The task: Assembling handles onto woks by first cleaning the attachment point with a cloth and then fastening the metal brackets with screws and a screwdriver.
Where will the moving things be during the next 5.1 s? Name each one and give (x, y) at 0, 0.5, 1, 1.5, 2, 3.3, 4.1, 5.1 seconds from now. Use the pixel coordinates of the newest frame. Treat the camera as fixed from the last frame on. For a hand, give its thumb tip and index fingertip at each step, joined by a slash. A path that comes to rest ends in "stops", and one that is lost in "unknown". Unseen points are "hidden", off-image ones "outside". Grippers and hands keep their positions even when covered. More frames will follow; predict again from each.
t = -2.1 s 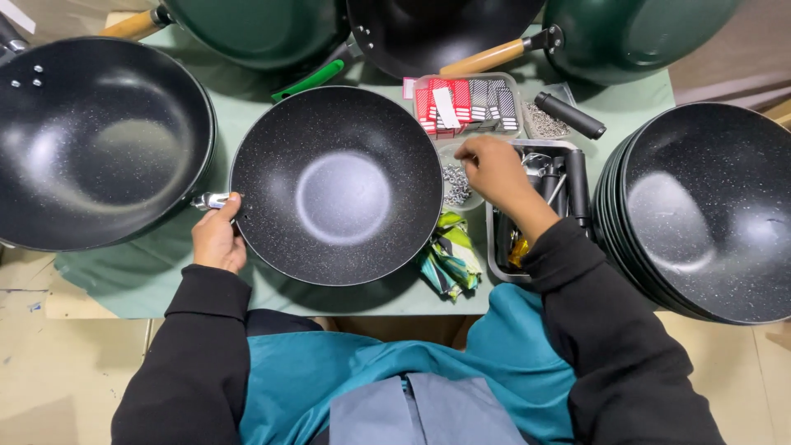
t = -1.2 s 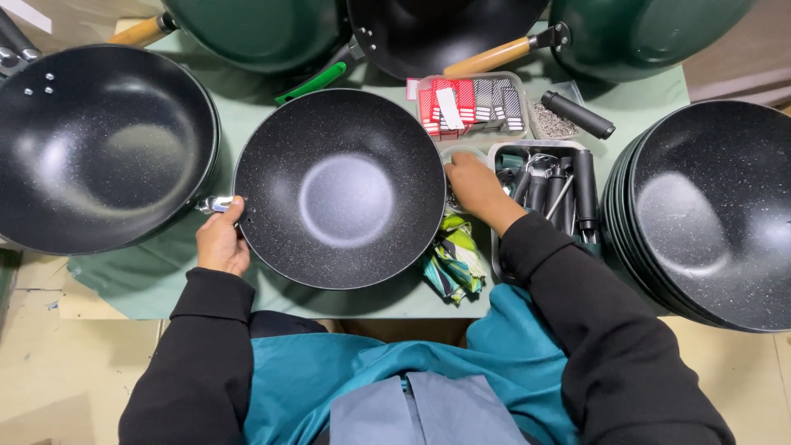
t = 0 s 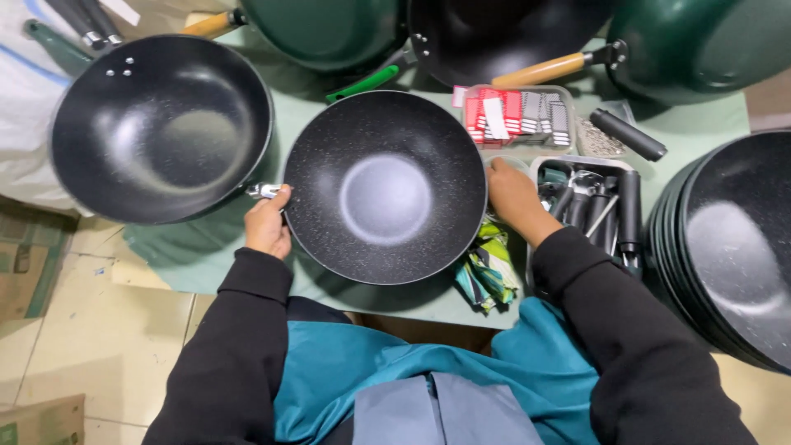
small silver screw: hidden hidden hidden (459, 157) (305, 193) hidden (294, 188) (297, 186)
left hand: (287, 184)/(284, 192) (291, 183)/(286, 189) (291, 186)/(286, 190) (283, 186)/(287, 189) (285, 192)/(287, 194) (278, 200)/(277, 198) (278, 200)/(280, 198) (295, 195)/(291, 189)
right hand: (492, 184)/(491, 182) (494, 187)/(490, 181) (496, 191)/(490, 182) (464, 162)/(463, 155) (305, 191)/(305, 189) (278, 198)/(277, 194) (297, 182)/(292, 178) (300, 185)/(299, 181)

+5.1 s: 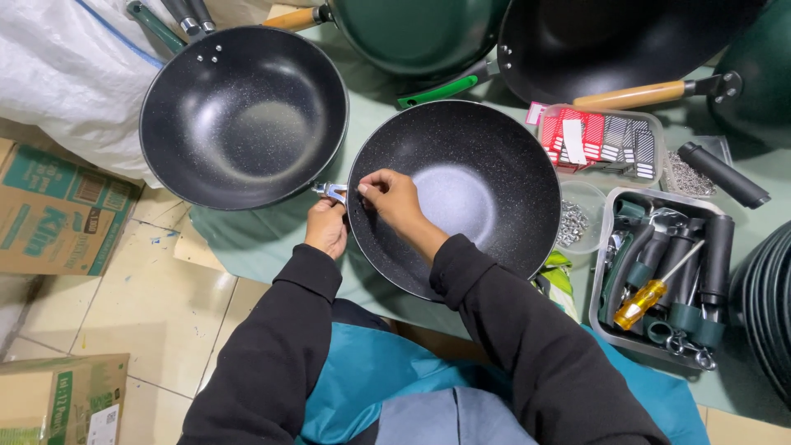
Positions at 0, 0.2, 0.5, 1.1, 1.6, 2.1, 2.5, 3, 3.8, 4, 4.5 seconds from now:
right hand: (363, 187)/(362, 183) (362, 188)/(360, 181) (358, 187)/(357, 182) (369, 195)/(360, 187) (342, 242)/(358, 192) (352, 249)/(358, 191) stops

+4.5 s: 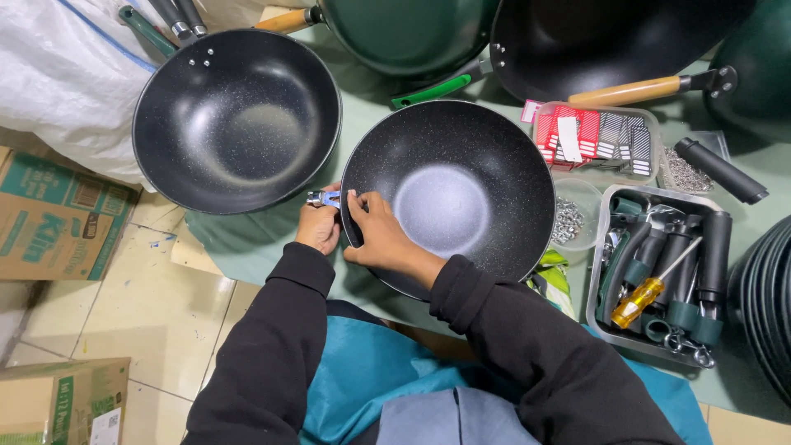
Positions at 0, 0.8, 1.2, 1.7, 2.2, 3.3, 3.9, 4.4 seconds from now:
black speckled wok with green outside: (447, 199) (447, 199) (447, 199) (448, 199) (447, 199) (442, 202) (428, 180) (472, 200)
chrome handle bracket: (324, 198) (324, 197) (324, 198) (324, 196) (324, 197) (326, 201) (331, 163) (533, 115)
left hand: (356, 198)/(346, 185) (353, 196)/(342, 187) (356, 196)/(346, 186) (354, 192)/(343, 186) (353, 195)/(343, 187) (350, 205)/(346, 189) (338, 157)/(340, 143) (494, 102)/(497, 100)
right hand: (349, 251)/(350, 193) (349, 252)/(351, 192) (349, 252)/(350, 193) (349, 252)/(350, 194) (349, 252)/(352, 192) (357, 256)/(350, 196) (370, 238)/(350, 158) (474, 223)/(485, 150)

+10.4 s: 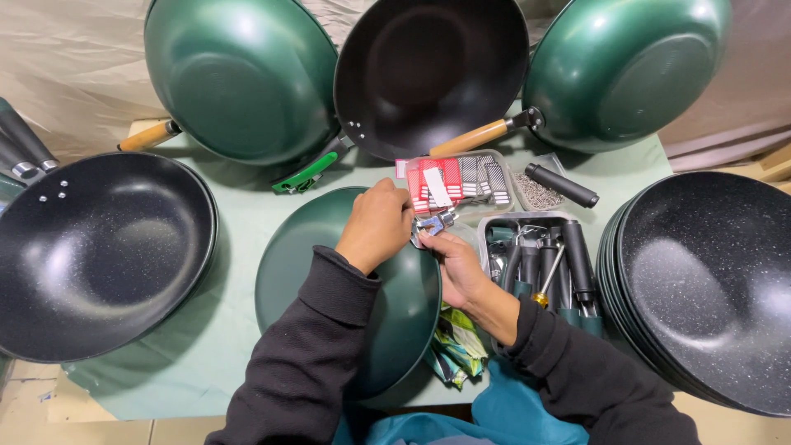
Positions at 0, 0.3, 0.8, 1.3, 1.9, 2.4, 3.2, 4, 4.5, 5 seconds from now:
black speckled wok with green outside: (349, 292) (348, 292) (348, 291) (346, 292) (329, 299) (282, 319) (301, 278) (332, 266) (328, 272) (327, 273)
chrome handle bracket: (433, 224) (432, 224) (433, 223) (432, 222) (399, 219) (265, 241) (196, 319) (219, 317) (213, 322) (212, 324)
left hand: (409, 210)/(408, 215) (408, 211)/(407, 214) (411, 216)/(407, 218) (407, 213)/(406, 216) (378, 205)/(375, 205) (238, 233)/(240, 230) (212, 297)/(205, 294) (243, 312)/(243, 305) (240, 318)/(238, 309) (239, 320)/(234, 311)
right hand: (422, 237)/(424, 243) (421, 236)/(424, 243) (421, 237)/(424, 243) (421, 234)/(425, 242) (377, 260)/(378, 241) (260, 307)/(259, 259) (224, 347)/(199, 299) (243, 352)/(239, 316) (435, 237)/(434, 237) (443, 245)/(443, 246)

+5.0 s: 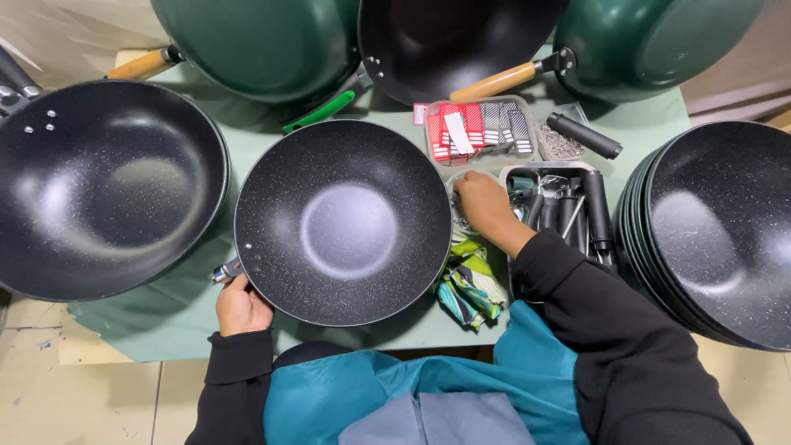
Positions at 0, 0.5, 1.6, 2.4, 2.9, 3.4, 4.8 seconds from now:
left hand: (254, 267)/(248, 259) (256, 266)/(249, 257) (256, 266)/(251, 258) (254, 264)/(248, 256) (247, 270)/(244, 265) stops
right hand: (463, 196)/(461, 198) (463, 195)/(460, 199) (475, 198)/(469, 201) (471, 197)/(467, 199) (472, 175)/(469, 173) (258, 264)/(260, 262) (260, 248)/(258, 247)

